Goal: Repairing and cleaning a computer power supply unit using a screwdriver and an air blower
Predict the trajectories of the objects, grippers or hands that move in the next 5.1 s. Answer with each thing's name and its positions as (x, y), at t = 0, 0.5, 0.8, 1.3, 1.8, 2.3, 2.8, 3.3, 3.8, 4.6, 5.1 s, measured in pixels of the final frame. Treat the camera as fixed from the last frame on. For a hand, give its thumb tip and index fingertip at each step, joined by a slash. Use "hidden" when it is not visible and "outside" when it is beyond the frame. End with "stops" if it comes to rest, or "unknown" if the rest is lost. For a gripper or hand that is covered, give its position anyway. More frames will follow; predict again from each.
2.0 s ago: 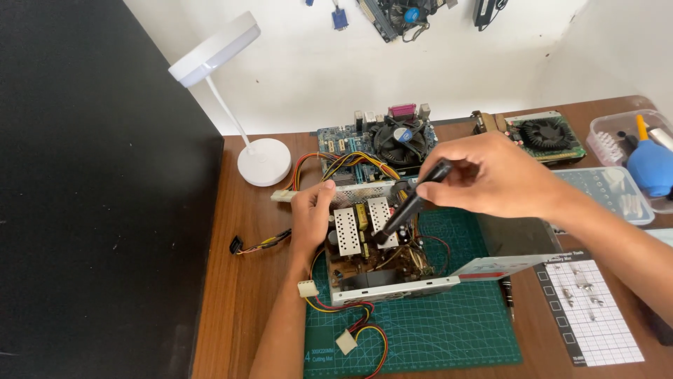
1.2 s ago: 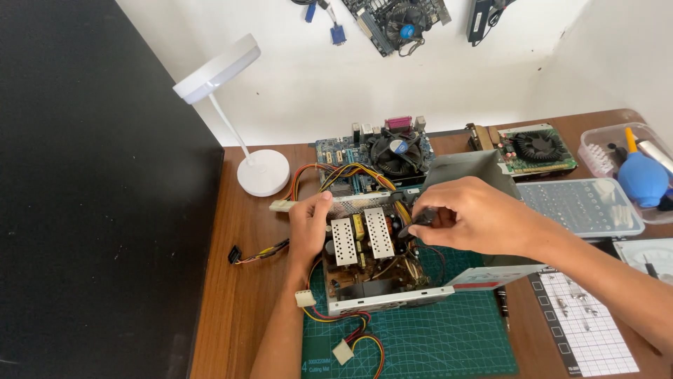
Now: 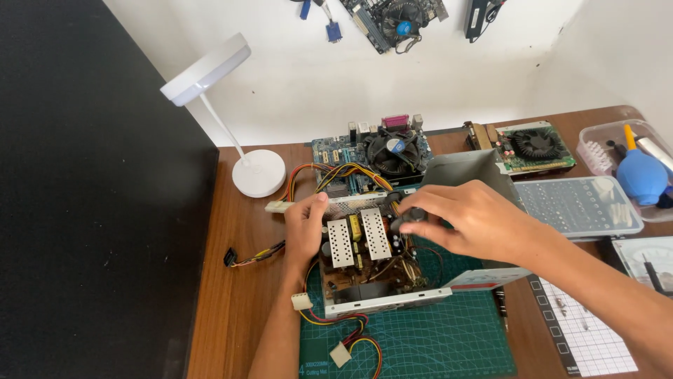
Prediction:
black cleaning brush: (406, 220) (406, 224) (411, 230) (411, 231) (413, 220) (411, 222) (406, 245) (410, 257) (403, 258) (409, 199) (407, 210)
right hand: (406, 226)/(405, 216) (404, 233)/(404, 223) (408, 240)/(409, 230) (411, 242)/(409, 234) (410, 233)/(401, 221) (412, 229)/(408, 223) (412, 255)/(394, 250) (406, 268)/(394, 256) (408, 258)/(388, 257) (418, 204)/(409, 196) (417, 212)/(400, 201)

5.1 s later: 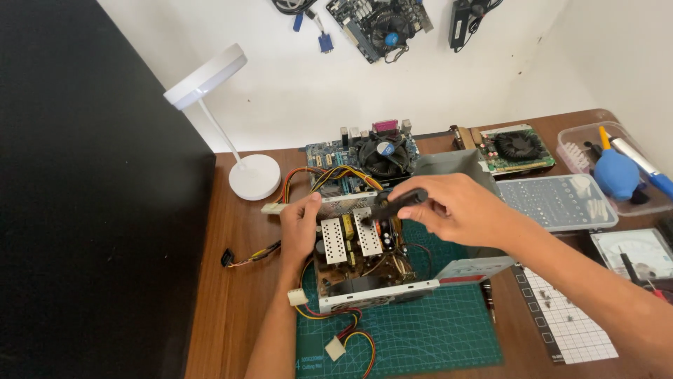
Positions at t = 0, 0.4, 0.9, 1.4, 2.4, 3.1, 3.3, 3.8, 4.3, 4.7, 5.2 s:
black cleaning brush: (394, 206) (392, 210) (394, 206) (392, 222) (399, 222) (399, 218) (400, 224) (401, 224) (409, 217) (484, 198) (640, 215)
left hand: (316, 193)/(309, 223) (315, 192)/(308, 223) (316, 193)/(307, 222) (315, 193)/(307, 222) (314, 190)/(306, 222) (314, 190)/(308, 223) (314, 193)/(314, 222) (309, 195)/(315, 202) (323, 196)/(321, 195) (372, 201)/(366, 171) (569, 209)/(611, 194)
right hand: (404, 209)/(388, 199) (400, 213)/(389, 203) (401, 206)/(394, 200) (400, 229)/(396, 214) (404, 228)/(388, 219) (408, 223)/(412, 216) (410, 225)/(411, 220) (411, 230)/(413, 216) (417, 217)/(418, 212) (503, 201)/(507, 197) (650, 224)/(656, 204)

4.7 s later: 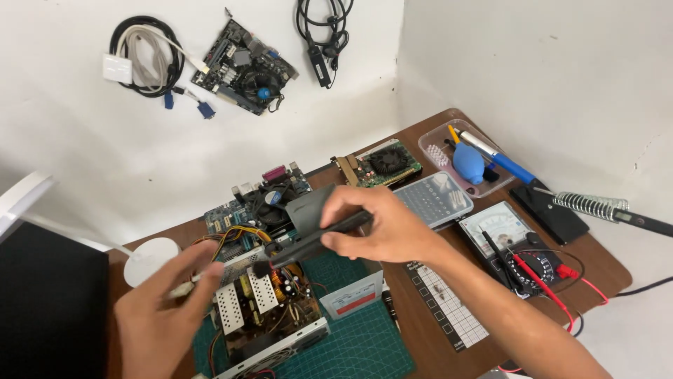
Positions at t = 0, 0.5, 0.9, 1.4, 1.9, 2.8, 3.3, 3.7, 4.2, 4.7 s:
black cleaning brush: (313, 241) (467, 205) (482, 182) (468, 172) (463, 168) (462, 177) stops
blue air blower with yellow nozzle: (468, 162) (468, 162) (468, 162) (468, 162) (468, 162) (475, 149) (493, 129) (396, 151) (269, 228) (271, 240)
left hand: (222, 273)/(211, 246) (425, 212)/(447, 191) (454, 170)/(460, 169) (442, 172)/(439, 172) (419, 183)/(413, 185) (471, 171)/(469, 153) (512, 113)/(488, 136) (376, 162)/(373, 148) (253, 247)/(245, 230) (253, 265)/(246, 243)
right hand: (325, 241)/(327, 236) (470, 212)/(470, 194) (482, 189)/(486, 173) (476, 180)/(478, 166) (470, 183)/(474, 171) (470, 163)/(485, 160) (479, 147)/(502, 123) (420, 149)/(410, 128) (285, 206)/(276, 198) (262, 244)/(271, 218)

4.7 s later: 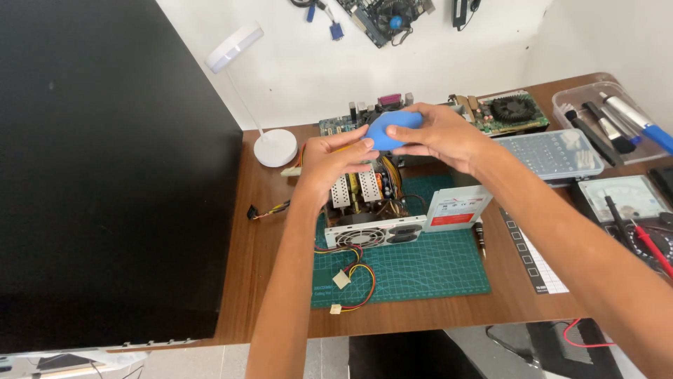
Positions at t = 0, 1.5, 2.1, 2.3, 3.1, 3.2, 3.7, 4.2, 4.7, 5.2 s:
blue air blower with yellow nozzle: (392, 131) (395, 118) (403, 149) (404, 148) (400, 138) (405, 141) (397, 147) (385, 148) (376, 153) (376, 136)
left hand: (377, 143)/(369, 127) (332, 144)/(325, 171) (328, 143)/(318, 165) (328, 142)/(317, 166) (326, 139)/(318, 171) stops
right hand: (386, 129)/(391, 116) (391, 140)/(389, 106) (410, 170)/(400, 138) (409, 166)/(401, 140) (407, 150)/(392, 129) (415, 150)/(405, 134) (409, 158)/(395, 142) (394, 160)/(384, 141) (390, 159)/(385, 144) (389, 145)/(381, 127)

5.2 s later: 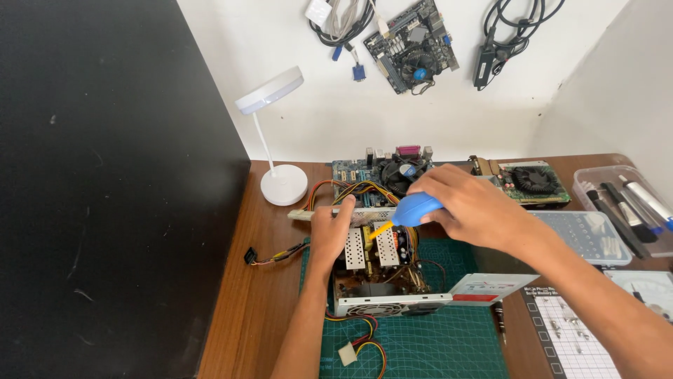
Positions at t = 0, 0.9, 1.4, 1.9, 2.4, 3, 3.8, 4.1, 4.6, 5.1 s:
blue air blower with yellow nozzle: (414, 210) (436, 195) (408, 215) (402, 222) (419, 224) (420, 223) (418, 217) stops
right hand: (421, 215)/(414, 195) (431, 220)/(424, 179) (399, 228)/(395, 204) (394, 238)/(389, 211) (407, 233)/(405, 217) (407, 222)/(410, 217) (408, 217)/(412, 206) (407, 220)/(410, 208) (404, 222)/(404, 204) (406, 214)/(414, 204)

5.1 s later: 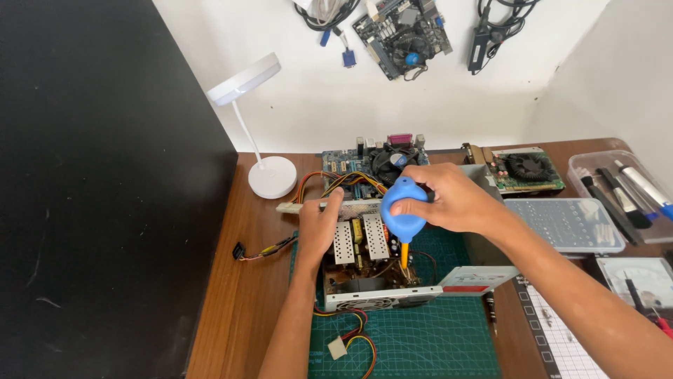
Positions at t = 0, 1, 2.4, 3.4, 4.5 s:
blue air blower with yellow nozzle: (404, 211) (397, 232) (402, 235) (376, 203) (389, 218)
left hand: (340, 187)/(328, 225) (342, 188)/(328, 225) (345, 188)/(334, 227) (347, 188)/(337, 226) (349, 192)/(348, 220)
right hand: (394, 207)/(402, 196) (391, 244)/(388, 215) (381, 248)/(403, 239) (381, 223)/(364, 187) (397, 231)/(386, 207)

